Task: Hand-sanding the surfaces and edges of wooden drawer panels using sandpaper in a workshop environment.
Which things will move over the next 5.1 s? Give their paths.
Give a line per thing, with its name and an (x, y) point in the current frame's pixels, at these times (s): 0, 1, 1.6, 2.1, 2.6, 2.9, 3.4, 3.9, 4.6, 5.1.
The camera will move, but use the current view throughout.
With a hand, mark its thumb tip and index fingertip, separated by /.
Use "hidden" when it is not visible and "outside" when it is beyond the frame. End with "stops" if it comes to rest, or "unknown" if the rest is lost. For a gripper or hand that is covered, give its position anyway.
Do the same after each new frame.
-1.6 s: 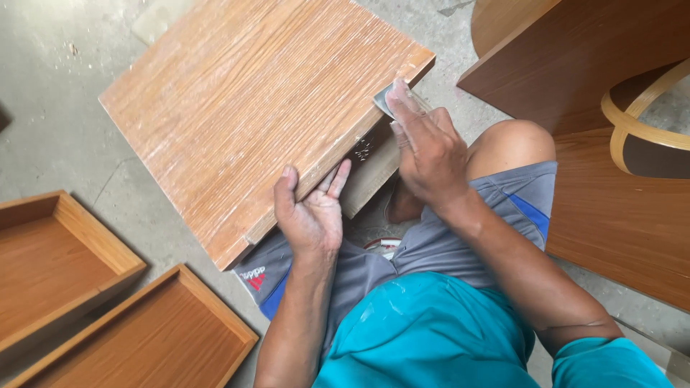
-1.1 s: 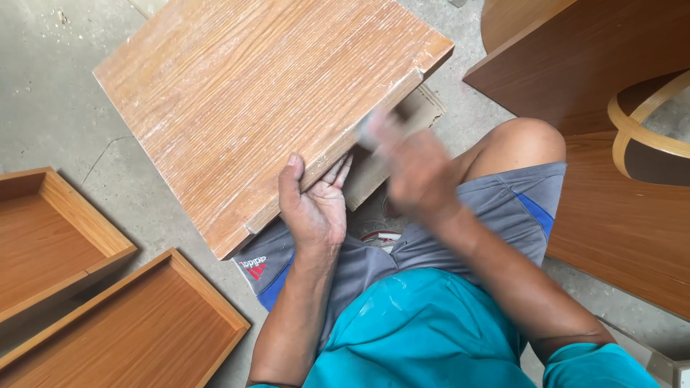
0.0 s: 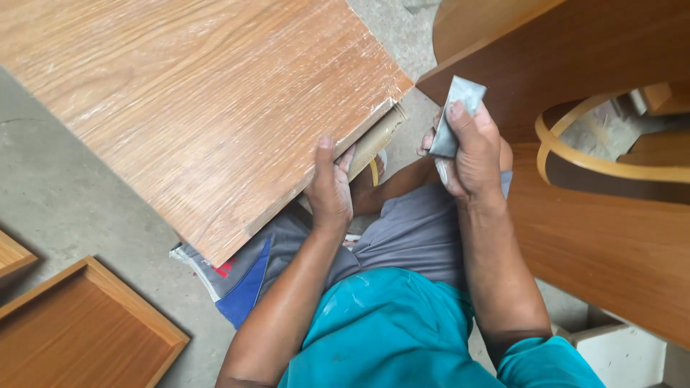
light wood-grain panel: (194, 81) (223, 100) (228, 100) (223, 90) (227, 97) (234, 93) (234, 88) (239, 85) (266, 84) (274, 65)
folded gray sandpaper: (457, 113) (433, 79) (436, 101) (432, 89) (430, 134) (388, 147) (399, 124) (363, 157) (415, 118) (435, 90)
left hand: (325, 145)/(315, 133) (322, 137)/(311, 122) (319, 135)/(304, 121) (319, 135)/(305, 121) (309, 153)/(311, 133) (302, 158)/(315, 144) (296, 162)/(304, 152) (292, 163)/(305, 155) (320, 271)/(323, 246) (191, 178)/(220, 172)
right hand: (448, 108)/(451, 112) (420, 71)/(436, 95) (422, 89)/(443, 107) (419, 78)/(438, 98) (418, 117)/(424, 129) (386, 114)/(387, 129) (389, 110)/(388, 124) (354, 137)/(360, 150) (419, 89)/(412, 90) (432, 70)/(429, 72)

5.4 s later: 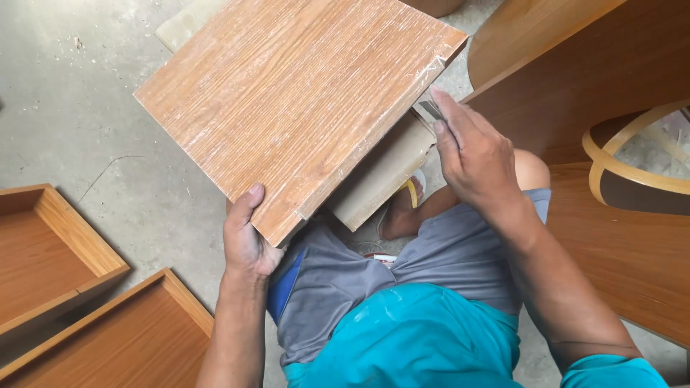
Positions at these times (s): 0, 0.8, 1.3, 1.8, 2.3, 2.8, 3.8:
light wood-grain panel: (300, 95) (291, 88) (295, 93) (260, 145) (168, 140) (313, 140) (265, 156)
folded gray sandpaper: (431, 113) (334, 184) (431, 140) (452, 99) (415, 131) (470, 132) (434, 81)
left hand: (263, 184)/(259, 168) (259, 174)/(266, 163) (275, 175)/(283, 162) (245, 264)/(232, 230) (172, 300)/(136, 245) (255, 281)/(251, 262) (337, 355)/(326, 326)
right hand: (446, 122)/(436, 90) (357, 188)/(338, 181) (444, 136)/(444, 122) (456, 99)/(456, 93) (400, 141)/(415, 138) (458, 120)/(471, 118) (403, 46)/(410, 10)

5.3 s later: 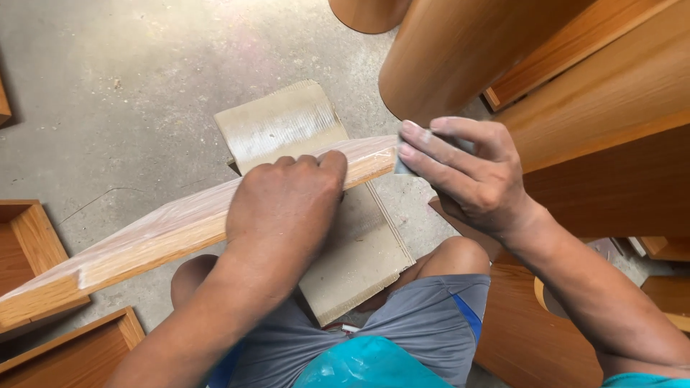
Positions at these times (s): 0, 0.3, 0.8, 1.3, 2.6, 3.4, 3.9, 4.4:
light wood-grain panel: (221, 216) (219, 211) (221, 209) (223, 212) (250, 213) (246, 207) (235, 217) (230, 189)
folded gray sandpaper: (415, 151) (417, 153) (445, 137) (444, 144) (433, 187) (448, 168) (429, 160) (363, 132)
left hand: (319, 176)/(317, 182) (312, 184)/(319, 183) (311, 183)/(319, 180) (311, 185)/(316, 183) (317, 213)/(324, 210) (317, 220)/(314, 206) (316, 194)/(323, 190) (310, 170)/(281, 137)
right hand: (426, 158)/(405, 151) (425, 158)/(410, 146) (438, 145)/(426, 138) (430, 158)/(423, 147) (436, 210)/(437, 186) (450, 192)/(448, 167) (435, 200)/(415, 172) (371, 152)/(358, 135)

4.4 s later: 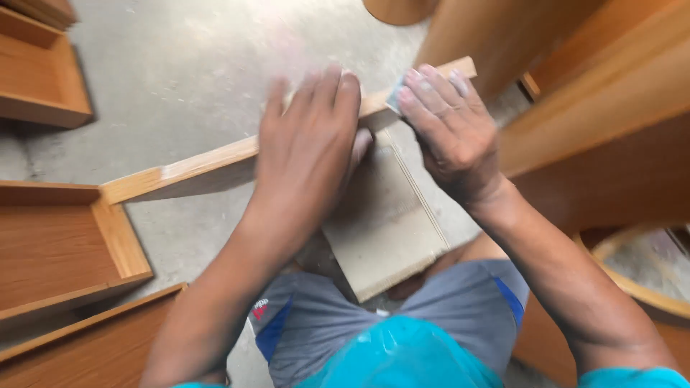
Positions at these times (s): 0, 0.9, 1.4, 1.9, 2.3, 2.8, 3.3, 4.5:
light wood-grain panel: (286, 149) (329, 163) (345, 176) (355, 182) (352, 171) (337, 189) (347, 199) (346, 200)
folded gray sandpaper: (402, 95) (383, 108) (421, 104) (443, 102) (437, 104) (354, 227) (358, 284) (336, 286)
left hand: (352, 136)/(330, 102) (277, 249)/(256, 222) (274, 258)/(280, 232) (283, 261)/(283, 237) (283, 261)/(285, 234) (303, 293)/(306, 245) (331, 285)/(316, 246) (303, 275)/(307, 245)
right hand: (409, 113)/(398, 97) (417, 138)/(372, 123) (443, 148)/(403, 126) (463, 122)/(437, 107) (455, 134)/(426, 118) (397, 246)/(361, 225) (367, 304)/(337, 302) (351, 290)/(320, 298)

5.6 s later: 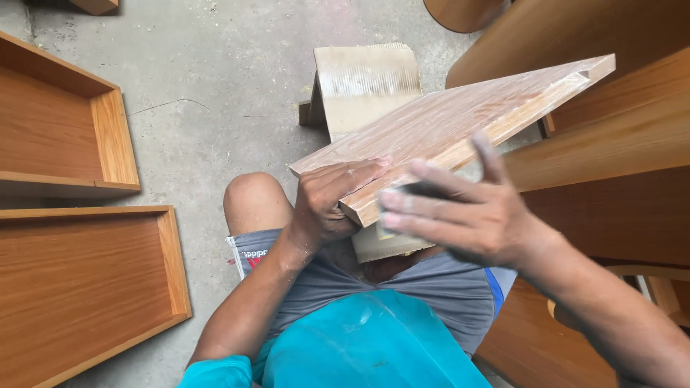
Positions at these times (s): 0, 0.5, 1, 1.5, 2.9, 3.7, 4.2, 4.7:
light wood-grain panel: (453, 127) (447, 126) (448, 129) (446, 129) (465, 154) (483, 145) (479, 135) (435, 84)
folded gray sandpaper: (401, 210) (437, 188) (397, 216) (378, 229) (448, 225) (551, 141) (595, 75) (460, 56)
left hand: (375, 196)/(383, 170) (365, 191)/(381, 170) (372, 197)/(381, 170) (371, 199)/(380, 168) (405, 236)/(416, 192) (413, 239)/(411, 192) (415, 181)/(418, 164) (375, 153)/(359, 127)
right hand: (421, 223)/(384, 219) (441, 207)/(435, 198) (405, 225)/(380, 226) (396, 232)/(372, 232) (449, 266)/(430, 240) (529, 175)/(521, 157) (597, 98)/(599, 80) (453, 103)/(466, 62)

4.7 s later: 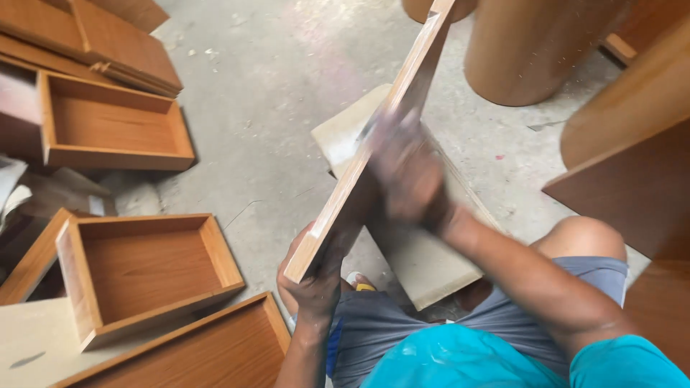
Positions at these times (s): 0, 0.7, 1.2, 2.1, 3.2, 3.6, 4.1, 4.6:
light wood-grain panel: (369, 156) (365, 163) (369, 154) (377, 131) (446, 119) (399, 158) (403, 158) (381, 155)
folded gray sandpaper: (373, 127) (392, 80) (383, 105) (471, 34) (542, 66) (583, 29) (365, 174) (332, 211)
left hand: (339, 239)/(317, 224) (335, 238)/(314, 226) (341, 237)/(320, 221) (335, 189)/(293, 165) (369, 212)/(352, 213) (353, 238)/(321, 205) (357, 235)/(343, 209) (342, 233)/(330, 207)
right hand: (391, 165)/(381, 130) (425, 97)/(399, 76) (402, 144)/(382, 119) (483, 38)/(478, 10) (528, 39)/(527, 25) (571, 43)/(574, 21) (398, 197)/(363, 182) (355, 227)/(335, 217)

